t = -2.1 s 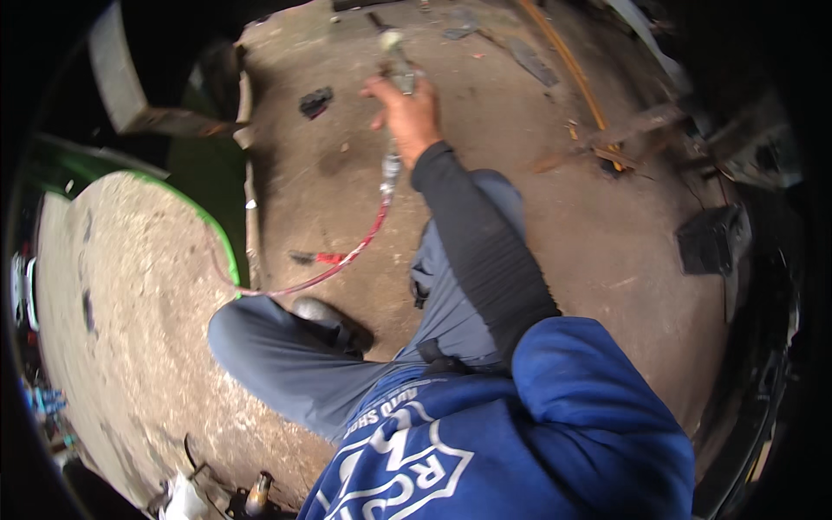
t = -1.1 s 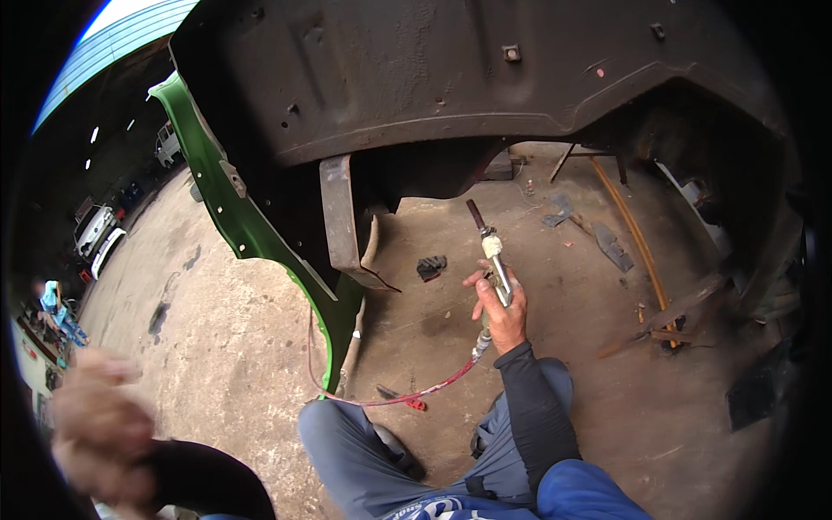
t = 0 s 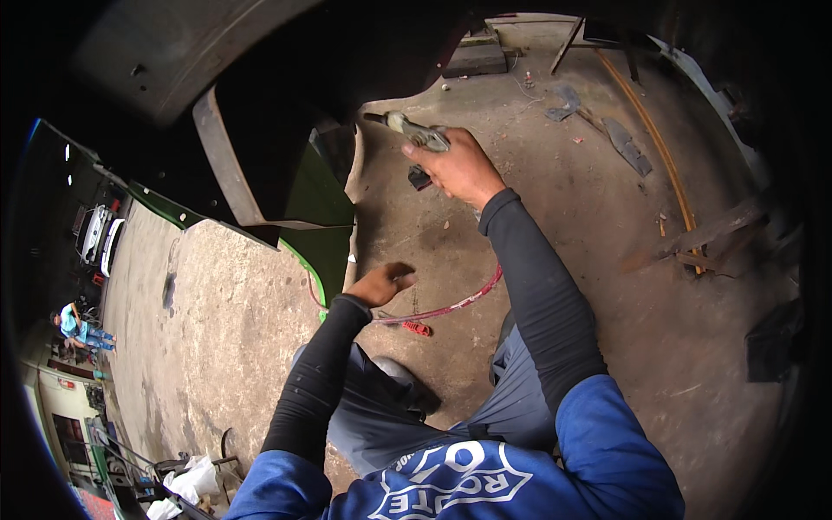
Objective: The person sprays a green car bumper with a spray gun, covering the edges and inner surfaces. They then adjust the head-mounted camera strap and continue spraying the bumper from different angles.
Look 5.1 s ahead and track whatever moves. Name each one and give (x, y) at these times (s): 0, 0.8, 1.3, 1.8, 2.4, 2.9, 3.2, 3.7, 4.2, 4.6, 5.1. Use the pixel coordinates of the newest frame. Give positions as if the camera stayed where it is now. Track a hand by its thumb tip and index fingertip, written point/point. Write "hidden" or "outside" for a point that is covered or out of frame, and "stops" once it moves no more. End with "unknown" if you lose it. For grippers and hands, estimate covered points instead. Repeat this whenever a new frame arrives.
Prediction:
metal air spray gun: (421, 135) (462, 81) (581, 99) (679, 149) (732, 248) (497, 123) (436, 146) (434, 161) (408, 340) (414, 310) (457, 321)
red air hose: (449, 309) (433, 306) (404, 275) (449, 247) (493, 244) (410, 320) (404, 324) (424, 323) (373, 311) (369, 298) (445, 275)
left hand: (410, 270)/(406, 264) (370, 280)/(368, 278) (358, 298)/(354, 296) (341, 307)/(345, 309) (338, 309)/(341, 313) (349, 308)/(351, 310) (337, 316)/(340, 320) (340, 303)/(345, 307) (356, 330)/(361, 333) (354, 337)/(359, 338) (354, 325)/(357, 329)
right hand: (405, 146)/(421, 157) (444, 96)/(429, 102) (562, 80)/(543, 78) (667, 135)/(653, 145) (741, 228)/(730, 228) (476, 145)/(475, 151) (408, 163)/(417, 172) (418, 183)/(433, 196) (411, 354)/(423, 338) (421, 329)/(430, 319) (462, 321)/(464, 316)

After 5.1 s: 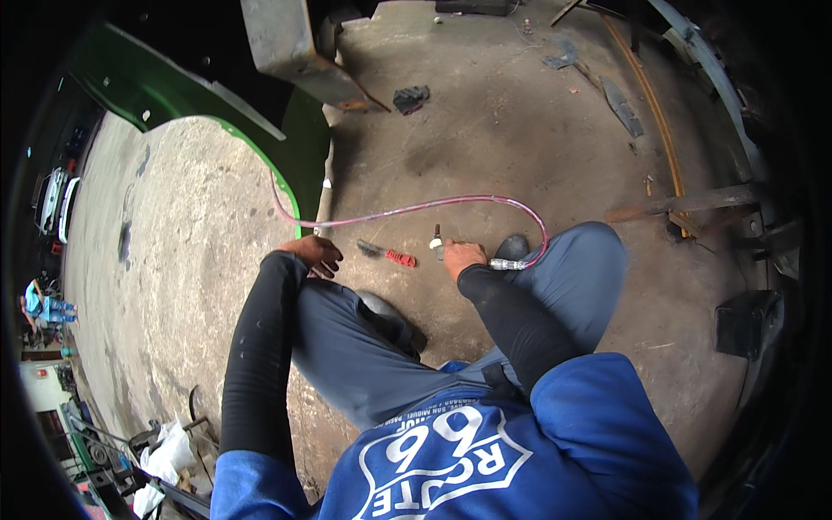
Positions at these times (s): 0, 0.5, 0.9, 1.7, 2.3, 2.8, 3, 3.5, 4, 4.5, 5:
metal air spray gun: (446, 252) (475, 168) (425, 198) (496, 228) (512, 204) (439, 162) (439, 179) (460, 51) (450, 33) (505, 3) (477, 5)
red air hose: (435, 203) (427, 175) (394, 184) (410, 312) (440, 317) (417, 303) (424, 308) (418, 226) (453, 234) (472, 196) (480, 220)
left hand: (337, 255)/(339, 259) (334, 255)/(336, 258) (339, 246)/(342, 251) (342, 241)/(344, 250) (353, 234)/(353, 241) (327, 253)/(328, 260) (328, 253)/(329, 259) (325, 252)/(327, 256) (327, 247)/(328, 252) outside (236, 18)/(282, 24)
right hand: (452, 252)/(454, 247) (483, 179)/(482, 184) (426, 200)/(434, 194) (486, 230)/(496, 237) (502, 205)/(509, 212) (429, 171)/(436, 176) (427, 181)/(432, 189) (429, 62)/(432, 79) (422, 34)/(436, 57) outside/(492, 49) (476, 3)/(452, 47)

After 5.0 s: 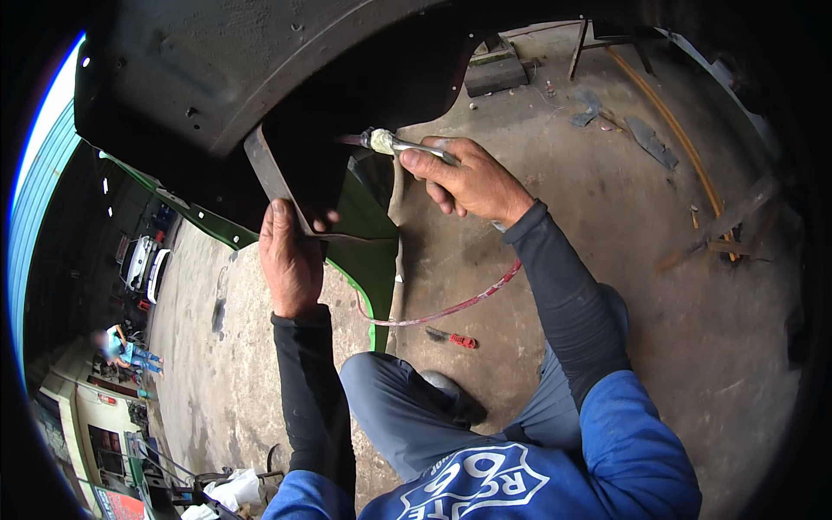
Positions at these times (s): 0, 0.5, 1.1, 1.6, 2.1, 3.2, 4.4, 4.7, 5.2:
metal air spray gun: (416, 149) (423, 166) (590, 80) (688, 136) (716, 174) (435, 178) (445, 134) (415, 167) (414, 158)
red air hose: (449, 311) (452, 309) (479, 234) (498, 214) (516, 200) (449, 312) (445, 299) (449, 310) (429, 311)
left hand: (274, 204)/(302, 201) (296, 246)/(329, 227) (295, 250)/(325, 232) (297, 252)/(319, 230) (296, 252)/(317, 230) (305, 244)/(334, 229) unknown
right hand: (403, 159)/(418, 183) (406, 163)/(446, 191) (602, 90)/(564, 99) (714, 142)/(673, 126) (745, 197)/(712, 157) (439, 174)/(457, 203) (429, 139)/(461, 166) (419, 157)/(434, 197) (434, 134)/(409, 186)

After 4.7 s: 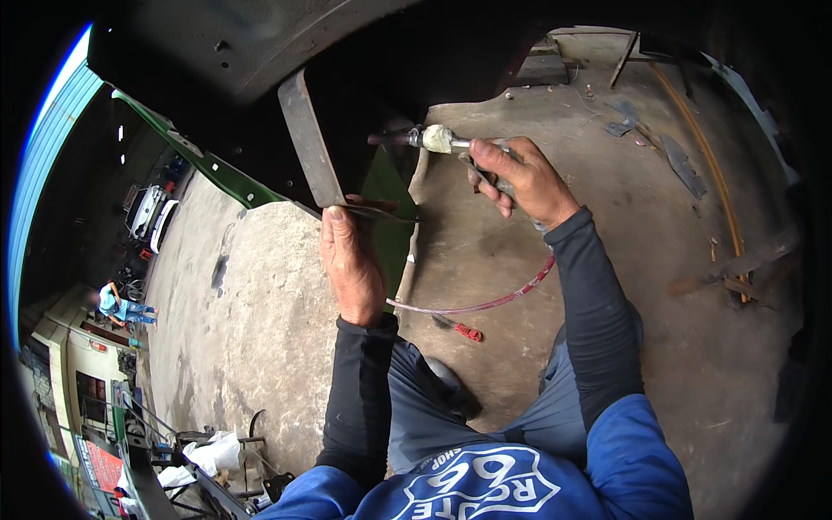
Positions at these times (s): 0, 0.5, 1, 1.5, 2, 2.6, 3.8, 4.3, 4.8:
metal air spray gun: (468, 147) (468, 137) (543, 108) (458, 164) (547, 128) (498, 126) (479, 157) (500, 133) (482, 145)
red air hose: (481, 307) (460, 305) (461, 286) (449, 303) (460, 296) (480, 303) (480, 314) stops
right hand: (477, 137)/(480, 183) (497, 116)/(457, 166) (576, 103)/(516, 144) (495, 186)/(470, 195) (588, 115)/(526, 152) (495, 124)/(514, 168) (468, 154)/(487, 186) (484, 137)/(504, 170) (473, 144)/(488, 174)

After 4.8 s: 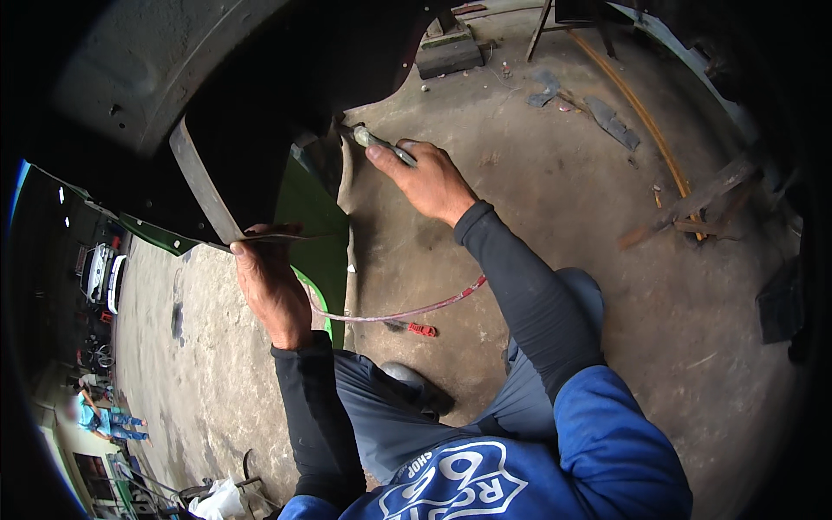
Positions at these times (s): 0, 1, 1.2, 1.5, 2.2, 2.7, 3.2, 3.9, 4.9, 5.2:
metal air spray gun: (381, 144) (421, 112) (453, 88) (450, 92) (377, 185) (373, 217) (366, 262) (703, 143) (717, 236) (717, 227)
red air hose: (410, 313) (443, 303) (447, 296) (428, 296) (402, 326) (404, 330) (405, 320) (549, 226) (505, 235) (513, 246)
left hand: (233, 251)/(267, 225) (231, 251)/(264, 226) (234, 250)/(267, 225) (234, 250)/(267, 225) (242, 245)/(277, 220) (295, 247)/(324, 229) (333, 268)/(338, 266) (365, 288)/(365, 288) (360, 299)/(362, 300) (363, 297)/(361, 301)
right hand: (369, 146)/(394, 172) (408, 114)/(424, 141) (440, 93)/(450, 130) (440, 98)/(451, 130) (363, 193)/(383, 196) (365, 220)/(406, 238) (357, 265)/(406, 273) (705, 150)/(659, 133) (743, 258)/(715, 222) (737, 232)/(708, 204)

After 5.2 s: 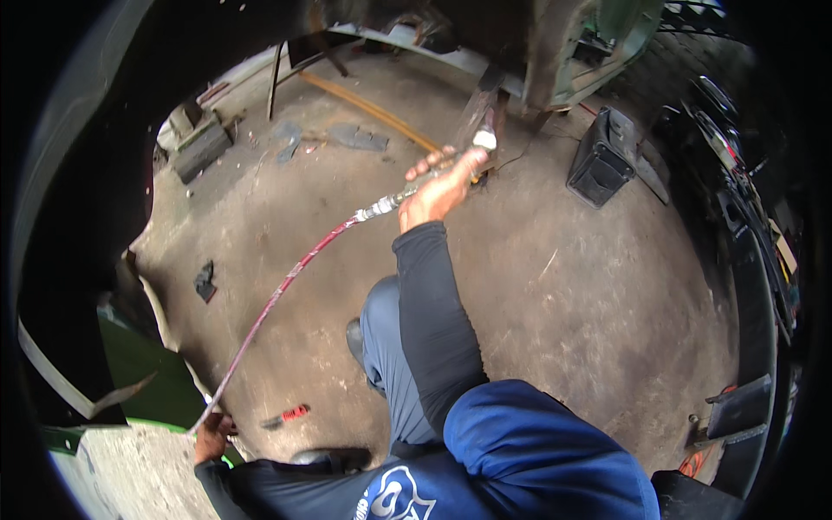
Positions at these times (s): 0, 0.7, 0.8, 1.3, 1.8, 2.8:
metal air spray gun: (458, 164) (245, 318) (265, 345) (292, 388) stops
red air hose: (270, 304) (308, 446) (325, 451) (338, 469) stops
left hand: (226, 416)/(228, 420) (234, 414)/(236, 415) (233, 418)/(234, 419) (197, 455)/(196, 454) (212, 458)/(211, 460) (216, 458)/(214, 458)
right hand: (483, 154)/(445, 152) (234, 333)/(252, 319) (257, 361)/(274, 348) (309, 415)/(310, 390) (315, 414)/(297, 394) (275, 368)/(279, 355)

